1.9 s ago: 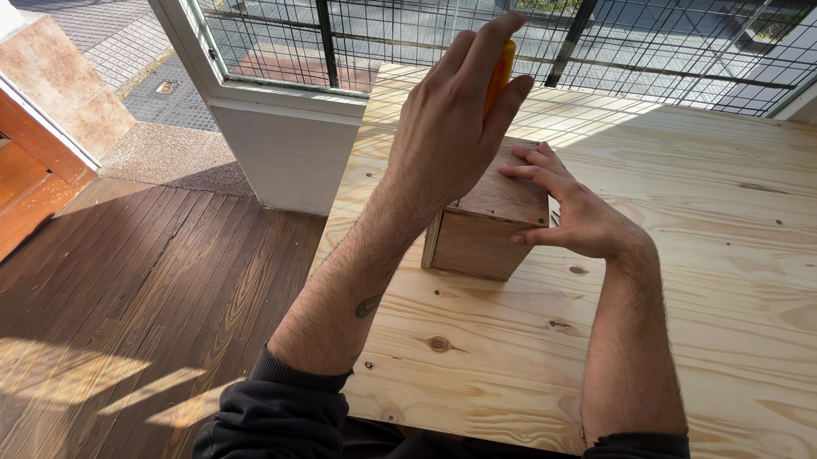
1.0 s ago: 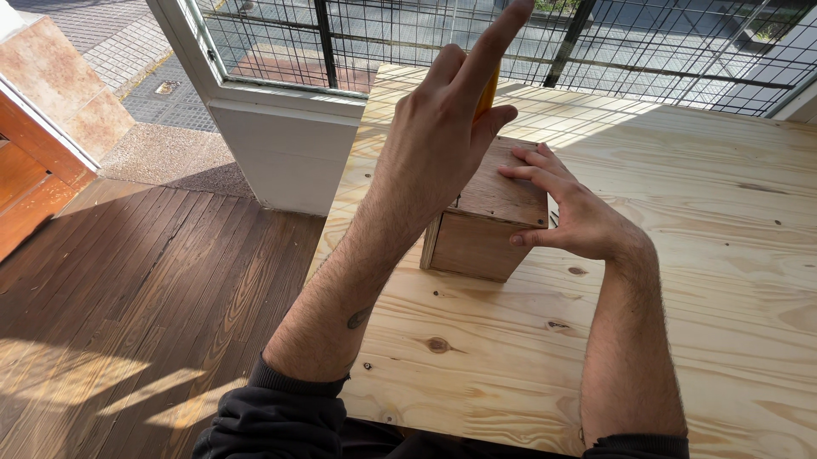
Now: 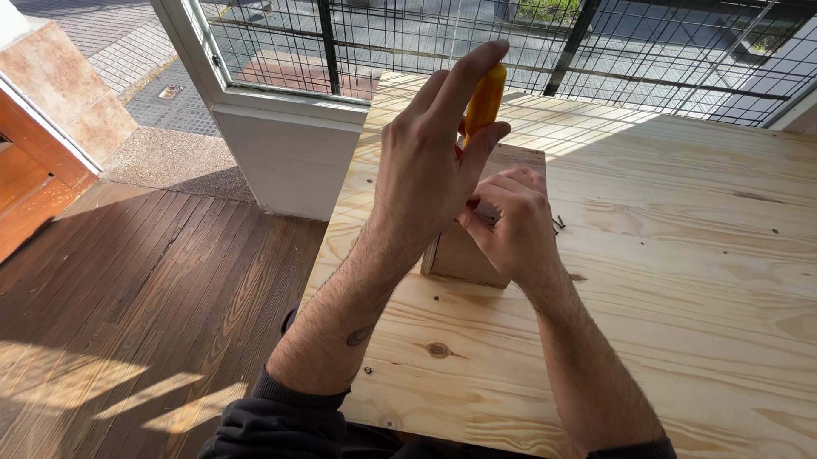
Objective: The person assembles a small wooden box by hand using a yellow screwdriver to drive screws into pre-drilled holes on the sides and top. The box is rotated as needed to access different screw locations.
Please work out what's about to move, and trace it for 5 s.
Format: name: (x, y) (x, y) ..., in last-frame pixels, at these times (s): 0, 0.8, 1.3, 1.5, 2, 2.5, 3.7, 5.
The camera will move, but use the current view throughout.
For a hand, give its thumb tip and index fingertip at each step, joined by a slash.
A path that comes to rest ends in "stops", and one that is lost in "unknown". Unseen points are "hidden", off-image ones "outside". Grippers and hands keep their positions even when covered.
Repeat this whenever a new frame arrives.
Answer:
yellow screwdriver: (479, 117) (417, 123) (433, 128) (442, 126) (560, 189) (619, 146) (584, 171) (592, 167)
small dark screw: hidden (584, 184) (554, 223) stops
left hand: (503, 125)/(498, 51) (445, 104)/(383, 49) (463, 117)/(406, 61) (462, 117)/(413, 64) (570, 207)/(573, 144) (487, 182)/(467, 139) (477, 186)/(468, 139) (477, 187)/(469, 141)
right hand: (458, 208)/(468, 208) (595, 187)/(588, 180) (557, 232)/(556, 224) (568, 201)/(568, 198) (546, 209)/(580, 159) (601, 150)/(703, 77) (565, 175)/(621, 126) (568, 137)/(603, 109)

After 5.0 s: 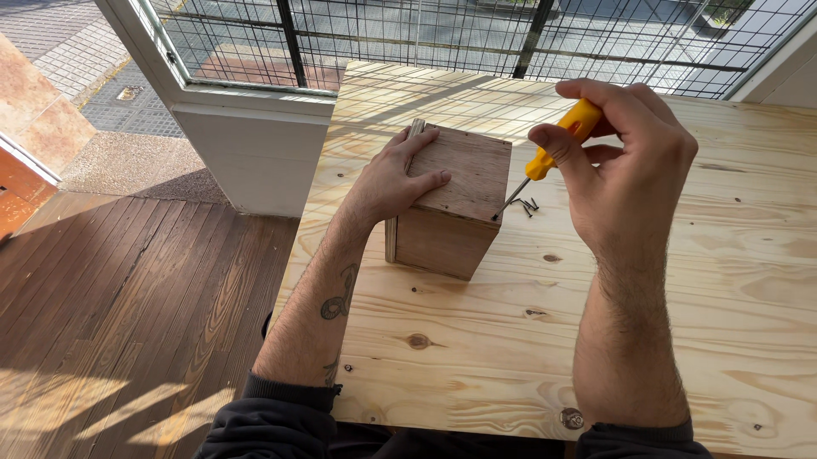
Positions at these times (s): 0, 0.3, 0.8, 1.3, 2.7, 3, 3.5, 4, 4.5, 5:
right hand: (527, 121)/(561, 91) (558, 124)/(564, 83) (547, 102)/(555, 68) (531, 97)/(564, 64) (560, 101)/(567, 77) (521, 117)/(554, 82) (553, 124)/(546, 92) (558, 122)/(561, 106) (539, 116)/(555, 93) (541, 99)/(557, 70)

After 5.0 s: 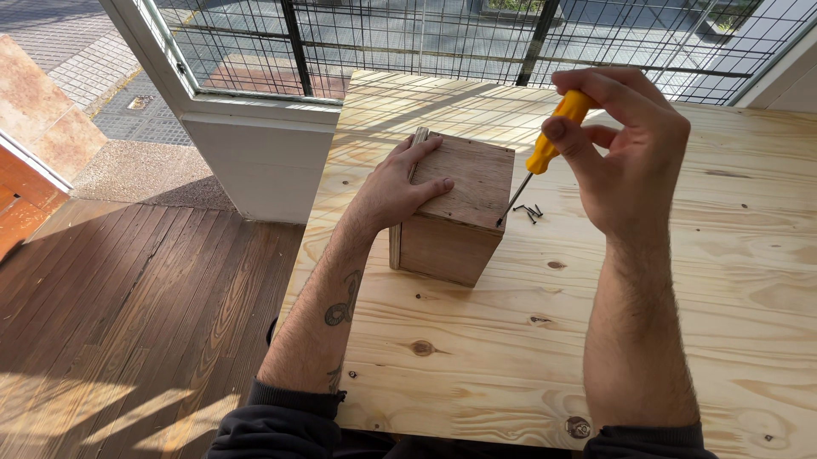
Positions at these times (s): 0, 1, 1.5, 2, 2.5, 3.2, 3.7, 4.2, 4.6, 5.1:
yellow screwdriver: (546, 148) (528, 172) (537, 156) (545, 154) (533, 153) (538, 120) (531, 156) (538, 164) (529, 157) (544, 128)
left hand: (450, 183)/(439, 137) (450, 183)/(439, 137) (449, 183)/(440, 137) (450, 182)/(440, 137) (550, 106)/(580, 86) (589, 115)/(559, 92) (564, 127)/(605, 91) (572, 101)/(615, 92) (582, 112)/(576, 72) (599, 125)/(594, 37)
right hand: (541, 109)/(557, 81) (524, 139)/(530, 121) (545, 140)/(536, 110) (550, 119)/(547, 104) (547, 141)/(548, 82) (519, 188)/(502, 201) (517, 190)/(490, 163) (521, 189)/(493, 185) (520, 187)/(489, 170) (521, 188)/(496, 189)

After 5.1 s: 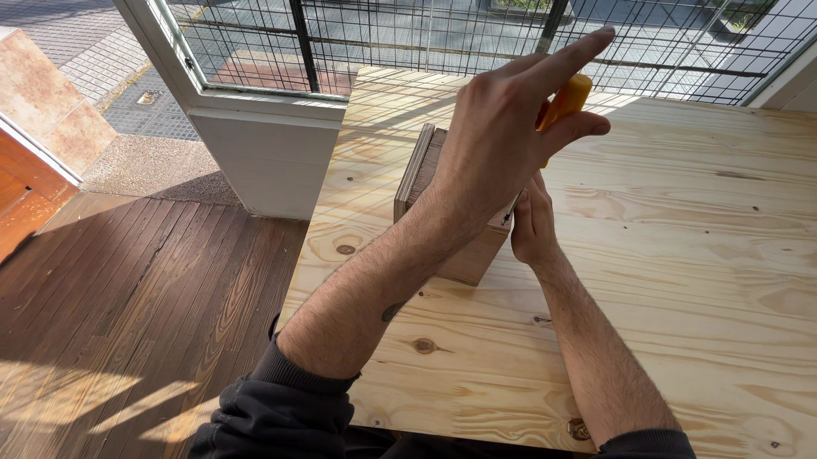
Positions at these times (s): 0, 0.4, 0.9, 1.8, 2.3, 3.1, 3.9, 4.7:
yellow screwdriver: (551, 128) (571, 100) (554, 154) (552, 150) (546, 142) (560, 135) (549, 127) (580, 112)
left hand: (608, 125)/(604, 34) (564, 91)/(614, 64) (590, 100)/(632, 67) (574, 96)/(626, 73) (557, 101)/(619, 60) (589, 120)/(622, 42) (610, 133)/(604, 73) (618, 121)/(609, 70)
right hand: (526, 187)/(501, 189) (526, 186)/(498, 170) (525, 187)/(499, 191) (526, 186)/(502, 195) (526, 186)/(496, 164) (526, 187)/(503, 192) (525, 187)/(497, 178) (523, 188)/(510, 201)

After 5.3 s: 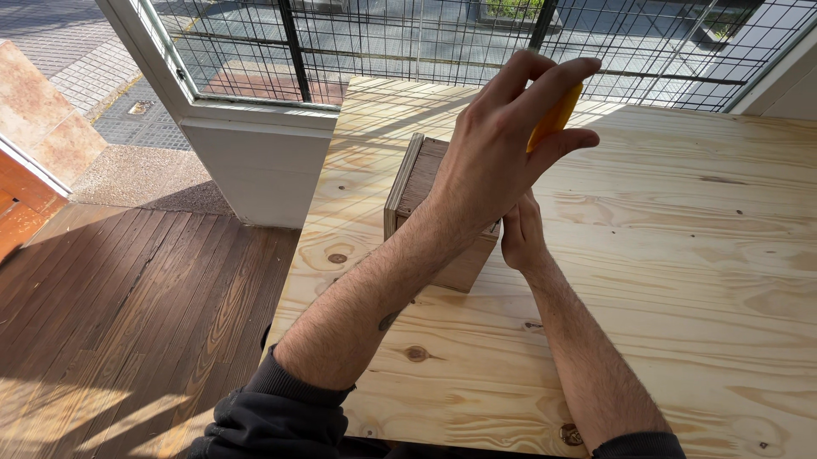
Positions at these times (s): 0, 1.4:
left hand: (598, 133)/(589, 73) (582, 115)/(616, 66)

